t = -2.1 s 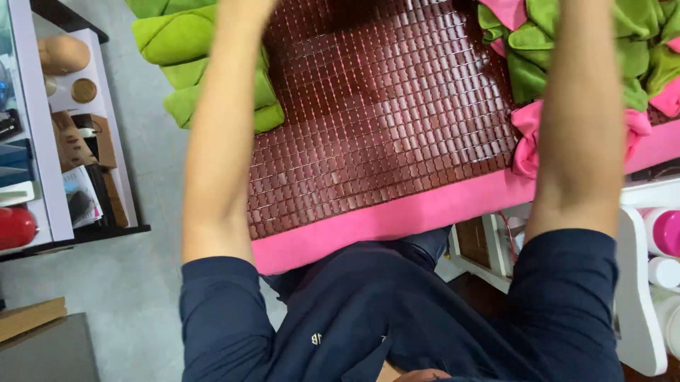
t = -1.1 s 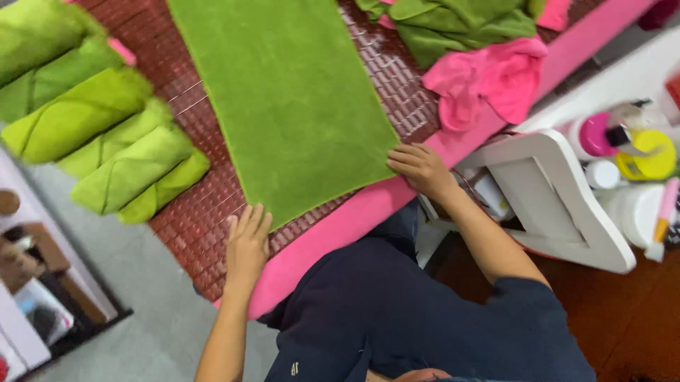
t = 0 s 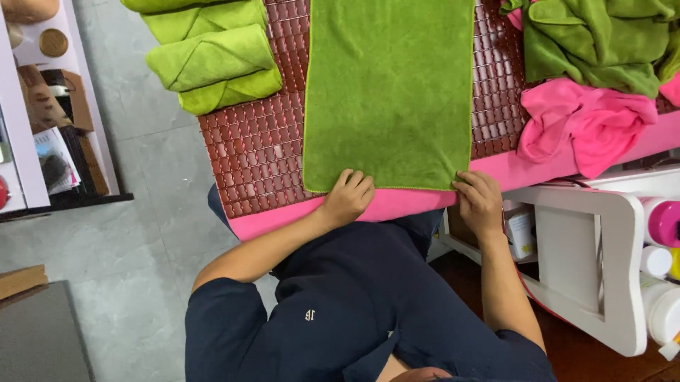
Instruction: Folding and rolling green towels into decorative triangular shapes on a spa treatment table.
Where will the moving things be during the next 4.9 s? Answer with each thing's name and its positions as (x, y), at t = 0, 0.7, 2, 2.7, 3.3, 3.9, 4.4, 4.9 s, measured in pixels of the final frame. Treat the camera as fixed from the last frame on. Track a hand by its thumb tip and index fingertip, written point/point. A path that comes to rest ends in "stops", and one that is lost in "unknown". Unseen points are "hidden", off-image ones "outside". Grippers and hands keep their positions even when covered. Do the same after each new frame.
green towel: (389, 80) (391, 69) outside (374, 17) (374, 23) (378, 32) (376, 24) (376, 21)
left hand: (372, 186)/(370, 188) (390, 187)/(388, 189) (289, 176)/(293, 174) (295, 174)/(289, 175) (290, 171)/(286, 182) (291, 192)/(291, 204) (290, 197)/(292, 205) (285, 196)/(285, 206)
right hand: (459, 183)/(452, 183) (462, 183)/(457, 182) (308, 9)/(316, 10) (452, 16)/(456, 12) (445, 20)/(454, 20) (424, 24)/(432, 16) (304, 47)/(304, 46) (308, 35)/(318, 36)

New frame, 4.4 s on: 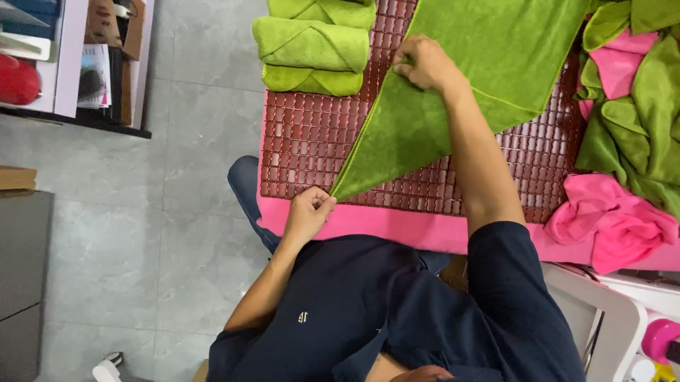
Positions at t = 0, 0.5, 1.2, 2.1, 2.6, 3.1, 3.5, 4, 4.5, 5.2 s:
green towel: (476, 74) (474, 70) (450, 89) (468, 87) (470, 86) (459, 77) (467, 88) (470, 87) (469, 91) (463, 86)
left hand: (332, 199)/(331, 208) (327, 197)/(324, 206) (332, 182)/(327, 180) (437, 119)/(435, 73) (439, 134)/(438, 74) (437, 134)/(435, 74) (437, 131)/(430, 75) (386, 197)/(368, 153) (365, 180)/(371, 155) (359, 199)/(353, 176)
right hand: (396, 68)/(397, 67) (398, 56)/(408, 61) (445, 56)/(450, 61) (537, 116)/(538, 101) (455, 110)/(492, 92) (444, 103)/(472, 78) (498, 111)/(524, 103) (383, 106)/(387, 74) (390, 124)/(388, 98) (525, 131)/(530, 119)

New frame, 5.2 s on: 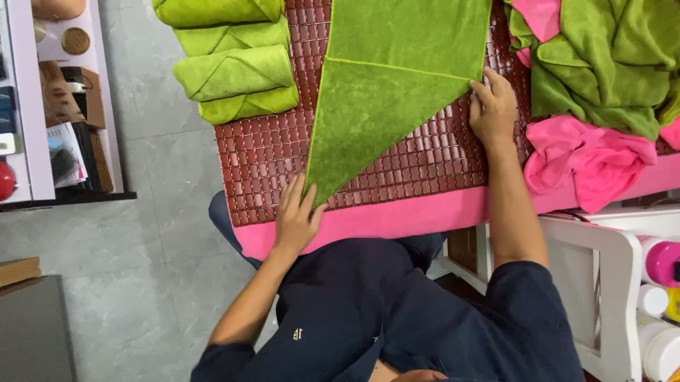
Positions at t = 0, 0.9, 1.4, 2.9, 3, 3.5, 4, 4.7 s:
green towel: (395, 68) (398, 69) (383, 140) (376, 128) (377, 126) (385, 125) (388, 127) (386, 134)
left hand: (329, 203)/(316, 182) (300, 206)/(292, 206) (196, 208)/(183, 204) (363, 165)/(308, 121) (364, 165)/(309, 120) (368, 172)/(310, 120) (367, 173)/(314, 122) (381, 205)/(372, 186)
right hand: (472, 94)/(472, 81) (473, 87)/(470, 84) (397, 211)/(402, 209) (391, 37)/(407, 0) (395, 30)/outside (464, 68)/(485, 41) (479, 120)/(506, 96) (482, 165)/(486, 169)

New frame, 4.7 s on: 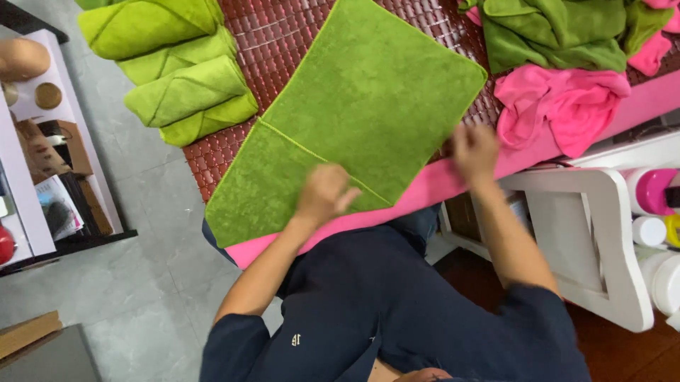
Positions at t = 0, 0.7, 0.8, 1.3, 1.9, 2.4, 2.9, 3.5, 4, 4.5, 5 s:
green towel: (348, 122) (349, 122) (350, 120) (318, 106) (308, 104) (305, 100) (309, 104) (308, 105) (308, 105) (309, 102) (307, 107)
left hand: (359, 192)/(345, 176) (381, 206)/(381, 213) (381, 203)/(381, 212) (324, 169)/(335, 168) (262, 129)/(258, 121) (290, 170)/(261, 147) (288, 188)/(273, 176) (283, 180)/(269, 178) (259, 125)/(257, 126) (273, 138)/(252, 129) (282, 178)/(263, 168)
right hand: (452, 133)/(457, 136) (487, 70)/(490, 63) (488, 74)/(481, 67) (454, 5)/(448, 2) outside (393, 22)/(393, 7) (409, 23)/(410, 13) (411, 31)/(407, 14) (404, 26)/(407, 13) (374, 8)/(372, 2) (326, 46)/(327, 38)

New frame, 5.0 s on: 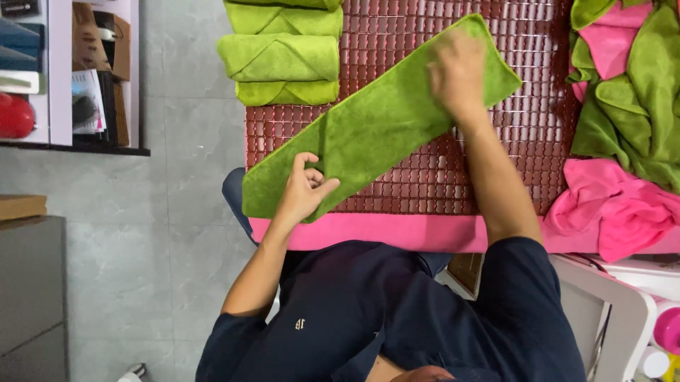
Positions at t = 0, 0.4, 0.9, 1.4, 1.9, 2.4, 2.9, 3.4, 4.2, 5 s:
left hand: (335, 180)/(319, 162) (336, 209)/(322, 179) (320, 225)/(318, 194) (377, 152)/(356, 115) (389, 157)/(364, 108) (395, 173)/(365, 106) (391, 170)/(366, 111) (393, 174)/(365, 111) (335, 233)/(329, 217) (322, 217)/(326, 206)
right hand: (427, 65)/(432, 59) (340, 138)/(325, 115) (333, 157)/(324, 114) (380, 141)/(381, 110) (424, 98)/(416, 75) (413, 72)/(417, 43) (381, 123)/(393, 82) (448, 93)/(469, 69) (382, 120)/(383, 109) (522, 91)/(539, 78)

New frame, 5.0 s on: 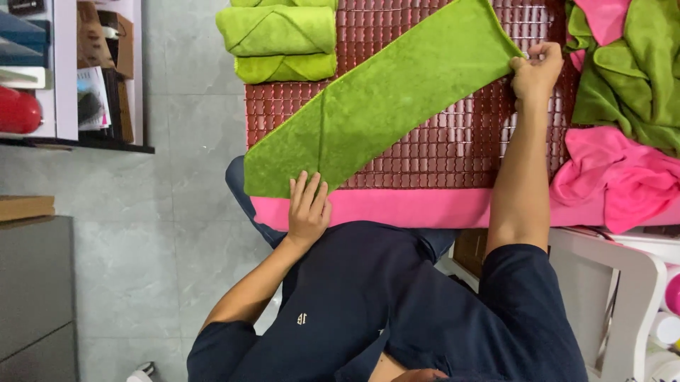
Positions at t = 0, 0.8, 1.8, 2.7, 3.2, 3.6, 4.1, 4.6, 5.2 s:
green towel: (385, 98) (410, 140) (413, 141) stops
left hand: (323, 195)/(326, 184) (314, 191)/(324, 187) (307, 130)/(286, 124) (412, 172)/(413, 122) (407, 176)/(411, 120) (353, 137)/(333, 103) (273, 162)/(250, 161) (253, 177)/(243, 179) (236, 172)/(233, 158)
right hand: (517, 66)/(533, 50) (545, 187)/(541, 172) (540, 116)/(569, 94) (414, 150)/(423, 119) (485, 105)/(513, 84) (357, 148)/(367, 109) (346, 169)/(364, 110) (347, 168)/(364, 110) (347, 180)/(364, 112)

